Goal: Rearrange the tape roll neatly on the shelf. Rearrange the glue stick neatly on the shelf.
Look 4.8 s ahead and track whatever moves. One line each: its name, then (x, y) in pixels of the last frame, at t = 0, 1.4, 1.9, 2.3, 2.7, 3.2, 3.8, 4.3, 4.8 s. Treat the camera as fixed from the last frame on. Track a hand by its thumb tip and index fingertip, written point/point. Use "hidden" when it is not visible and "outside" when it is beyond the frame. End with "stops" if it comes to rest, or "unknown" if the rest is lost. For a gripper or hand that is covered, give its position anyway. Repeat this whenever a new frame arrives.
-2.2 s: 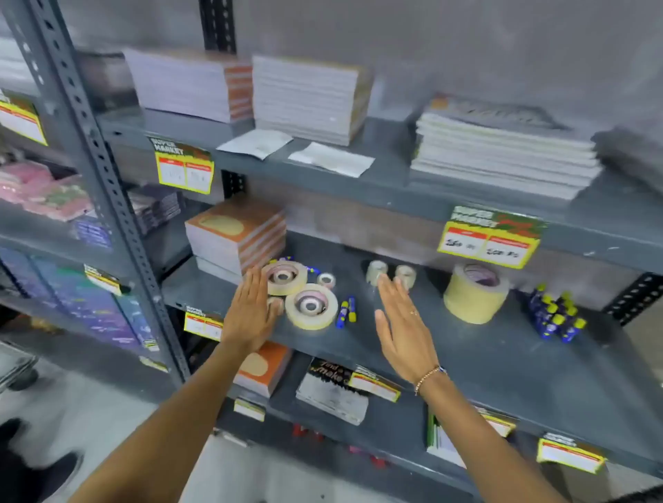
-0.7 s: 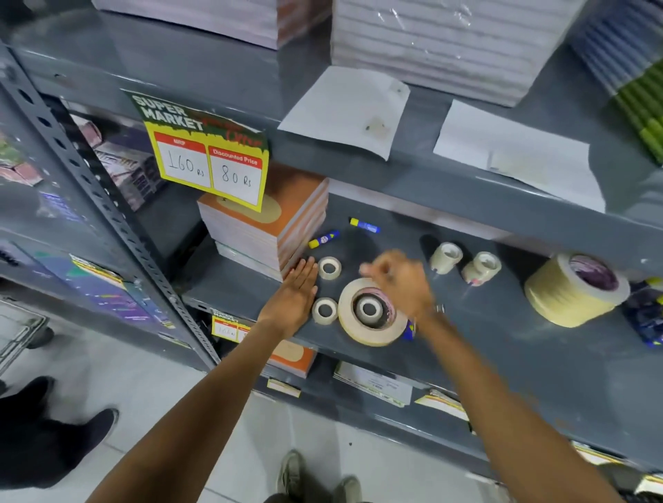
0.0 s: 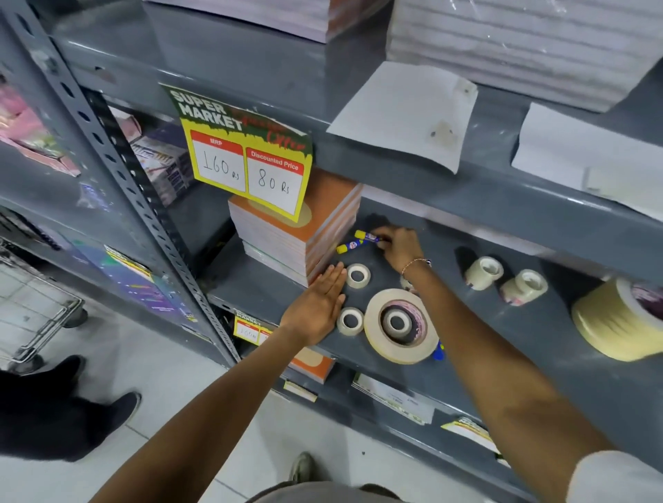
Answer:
large masking tape roll: (401, 325) (407, 325) (634, 388) stops
large masking tape roll: (399, 333) (402, 330) (622, 396) stops
small white tape roll: (350, 320) (350, 320) (350, 320) (350, 320) (350, 320) (371, 318) (406, 277) (414, 280) (469, 310)
small white tape roll: (397, 323) (397, 323) (397, 323) (397, 323) (380, 314) (372, 312) (406, 272) (415, 276) (472, 307)
small white tape roll: (406, 282) (406, 282) (406, 282) (406, 282) (406, 282) (406, 282) (406, 281) (412, 285) (465, 314)
blue glue stick with yellow cap: (368, 236) (369, 260) stops
left hand: (344, 293)/(343, 266) (345, 293)/(343, 269) (343, 294)/(343, 269) (343, 294)/(342, 269) (344, 294)/(341, 268) (347, 295)/(340, 269) (358, 303)/(341, 267) stops
right hand: (384, 244)/(373, 235) (383, 350)/(395, 321) (587, 397)/(608, 384) (478, 335)/(485, 323) (380, 325)/(371, 300) (371, 323)/(368, 305) (399, 290)/(399, 269) (407, 290)/(409, 271) (504, 347)/(514, 324)

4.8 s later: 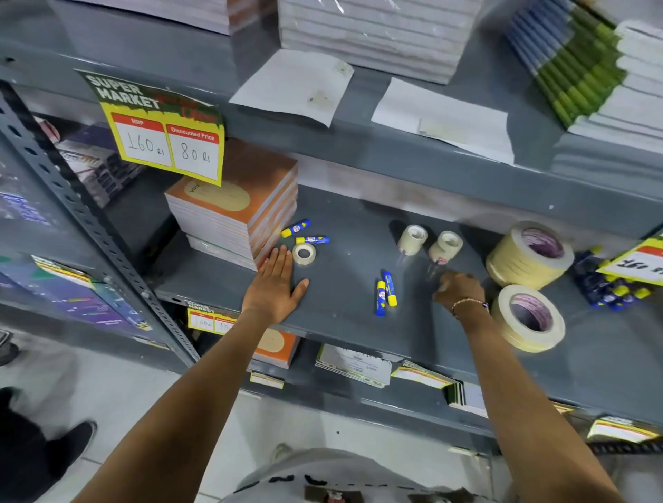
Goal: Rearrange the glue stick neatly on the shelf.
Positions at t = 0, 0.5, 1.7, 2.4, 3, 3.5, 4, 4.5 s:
small white tape roll: (304, 253) (303, 254) (450, 284) (459, 285) stops
small white tape roll: (402, 272) (452, 293) stops
small white tape roll: (404, 268) (455, 290) stops
small white tape roll: (400, 277) (449, 298) stops
blue glue stick with yellow cap: (295, 228) (295, 228) (295, 228) (295, 228) (295, 228) (298, 230) (389, 234) (585, 325)
blue glue stick with yellow cap: (313, 240) (313, 240) (313, 240) (313, 240) (310, 241) (305, 233) (395, 240) (593, 326)
left hand: (305, 279)/(286, 250) (305, 278)/(285, 249) (305, 270)/(288, 243) (305, 271)/(287, 244) (306, 271)/(288, 243) (307, 272)/(288, 243) (331, 267)/(308, 240) (353, 274)/(336, 250)
right hand: (433, 298)/(440, 278) (314, 264)/(301, 254) (439, 291)/(455, 275) (405, 254)/(411, 248) (319, 249)/(316, 237) (315, 234)/(305, 227) (400, 246)/(392, 237) (588, 337)/(589, 344)

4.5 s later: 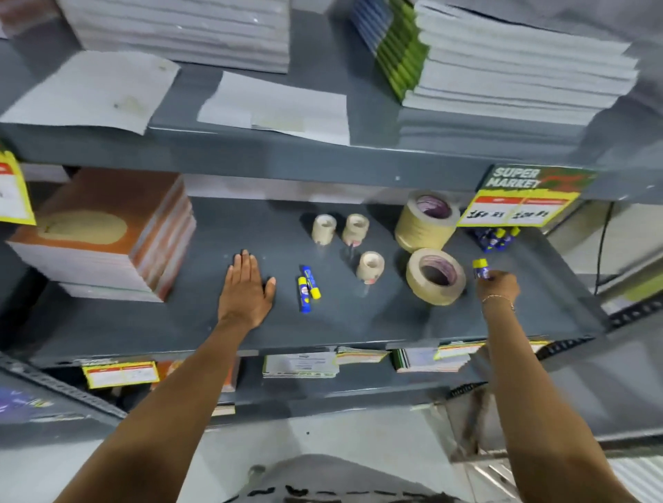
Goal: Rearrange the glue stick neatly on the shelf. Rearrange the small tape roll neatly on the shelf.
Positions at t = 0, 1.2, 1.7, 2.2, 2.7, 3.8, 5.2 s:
small white tape roll: (372, 262) (372, 262) (372, 262) (372, 262) (372, 262) (372, 262) (327, 214)
small white tape roll: (370, 268) (370, 268) (370, 268) (370, 268) (370, 268) (370, 268) (325, 220)
blue glue stick with yellow cap: (478, 270) (467, 283) stops
blue glue stick with yellow cap: (484, 269) (473, 282) stops
blue glue stick with yellow cap: (304, 295) (300, 282) (320, 257) (497, 281) (482, 284) stops
blue glue stick with yellow cap: (311, 282) (305, 273) (324, 253) (504, 271) (486, 282) (491, 283) (483, 281)
left hand: (270, 278)/(248, 257) (265, 287)/(245, 264) (295, 282)/(276, 260) (319, 277)/(291, 260) (318, 277)/(293, 258) (318, 277)/(291, 258) (299, 276)/(268, 252)
right hand: (481, 279)/(484, 285) (302, 290)/(307, 281) (334, 268)/(336, 258) (493, 273)/(498, 289) (484, 279)/(482, 288) (501, 269)/(492, 277) (324, 231)/(322, 229)

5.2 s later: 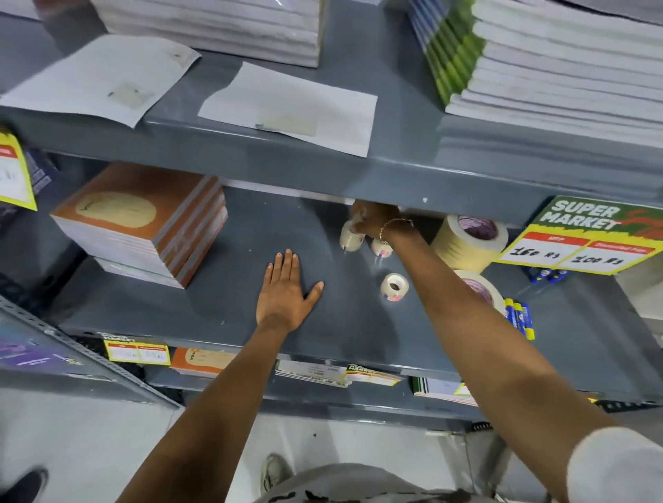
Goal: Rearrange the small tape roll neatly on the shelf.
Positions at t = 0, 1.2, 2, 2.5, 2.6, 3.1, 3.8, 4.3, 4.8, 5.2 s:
small white tape roll: (395, 285) (395, 285) (387, 286) (390, 225) (387, 229) (387, 229) (389, 231) (397, 228) stops
small white tape roll: (393, 291) (393, 291) (386, 292) (387, 231) (385, 234) (385, 235) (386, 237) (394, 235) stops
left hand: (320, 282)/(292, 253) (320, 281)/(292, 251) (320, 281)/(293, 252) (320, 281)/(292, 252) (320, 281)/(292, 252) (320, 281)/(293, 251) (320, 280)/(292, 251) (375, 297)/(344, 267) (422, 301)/(403, 276) (424, 303)/(404, 278)
right hand: (351, 239)/(350, 236) (352, 237)/(348, 229) (383, 296)/(385, 277) (391, 243)/(390, 238) (384, 246)/(383, 235) (377, 250)/(381, 236) (373, 238)/(384, 233) (476, 279)/(473, 289) (461, 327)/(465, 303) (465, 323)/(463, 308)

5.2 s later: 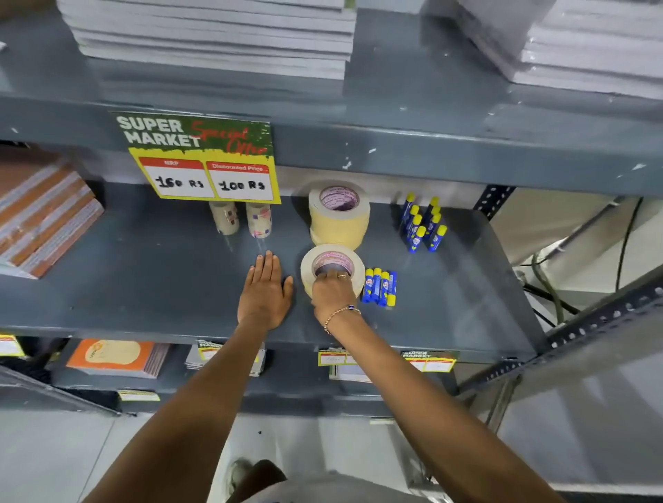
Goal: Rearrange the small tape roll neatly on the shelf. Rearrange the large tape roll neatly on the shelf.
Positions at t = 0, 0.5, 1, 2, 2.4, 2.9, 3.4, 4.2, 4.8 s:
large masking tape roll: (333, 270) (332, 271) (327, 269) (329, 204) (331, 206) (337, 201) stops
large masking tape roll: (331, 281) (331, 283) (326, 281) (329, 215) (330, 216) (336, 213) stops
blue glue stick with yellow cap: (369, 285) (369, 285) (369, 285) (369, 285) (369, 285) (296, 269) (425, 249) (443, 253) (443, 253)
left hand: (288, 277)/(272, 255) (287, 277)/(272, 254) (287, 277)/(271, 254) (287, 275)/(271, 253) (287, 275)/(271, 253) (287, 276)/(271, 253) (295, 271)/(277, 249) (323, 275)/(299, 251) (321, 275)/(299, 250)
right hand: (321, 293)/(326, 279) (323, 294)/(327, 280) (322, 297)/(327, 281) (324, 206)/(327, 189) (322, 208)/(324, 192) (299, 270)/(314, 274) (417, 255)/(426, 257) (427, 269)/(447, 268) (392, 295)/(397, 298)

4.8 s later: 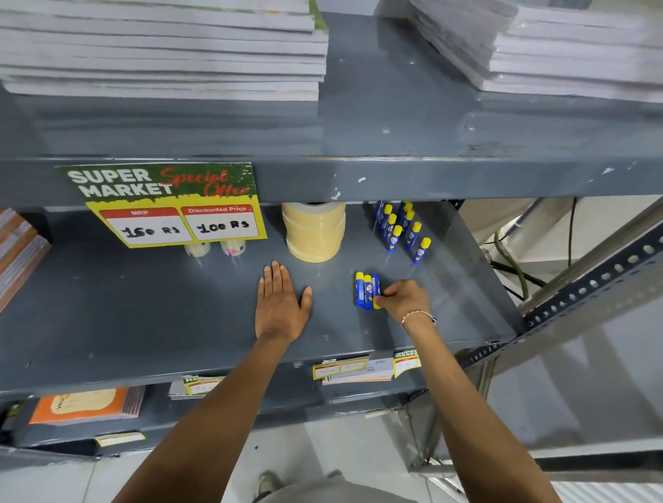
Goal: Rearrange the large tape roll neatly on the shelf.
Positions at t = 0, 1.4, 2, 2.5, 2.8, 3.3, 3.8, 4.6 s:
blue glue stick with yellow cap: (359, 288) (359, 288) (359, 288) (359, 288) (359, 288) (359, 288) (359, 288) (400, 260)
blue glue stick with yellow cap: (368, 291) (368, 291) (318, 288) (333, 293) (431, 269) (427, 263) stops
blue glue stick with yellow cap: (376, 292) (401, 250) stops
right hand: (378, 298)/(383, 300) (392, 260)/(397, 266) (319, 289)/(336, 304) (338, 295)/(346, 290) (422, 273)/(430, 277) (417, 267)/(423, 272) (384, 284)/(394, 287) (397, 267)/(399, 272)

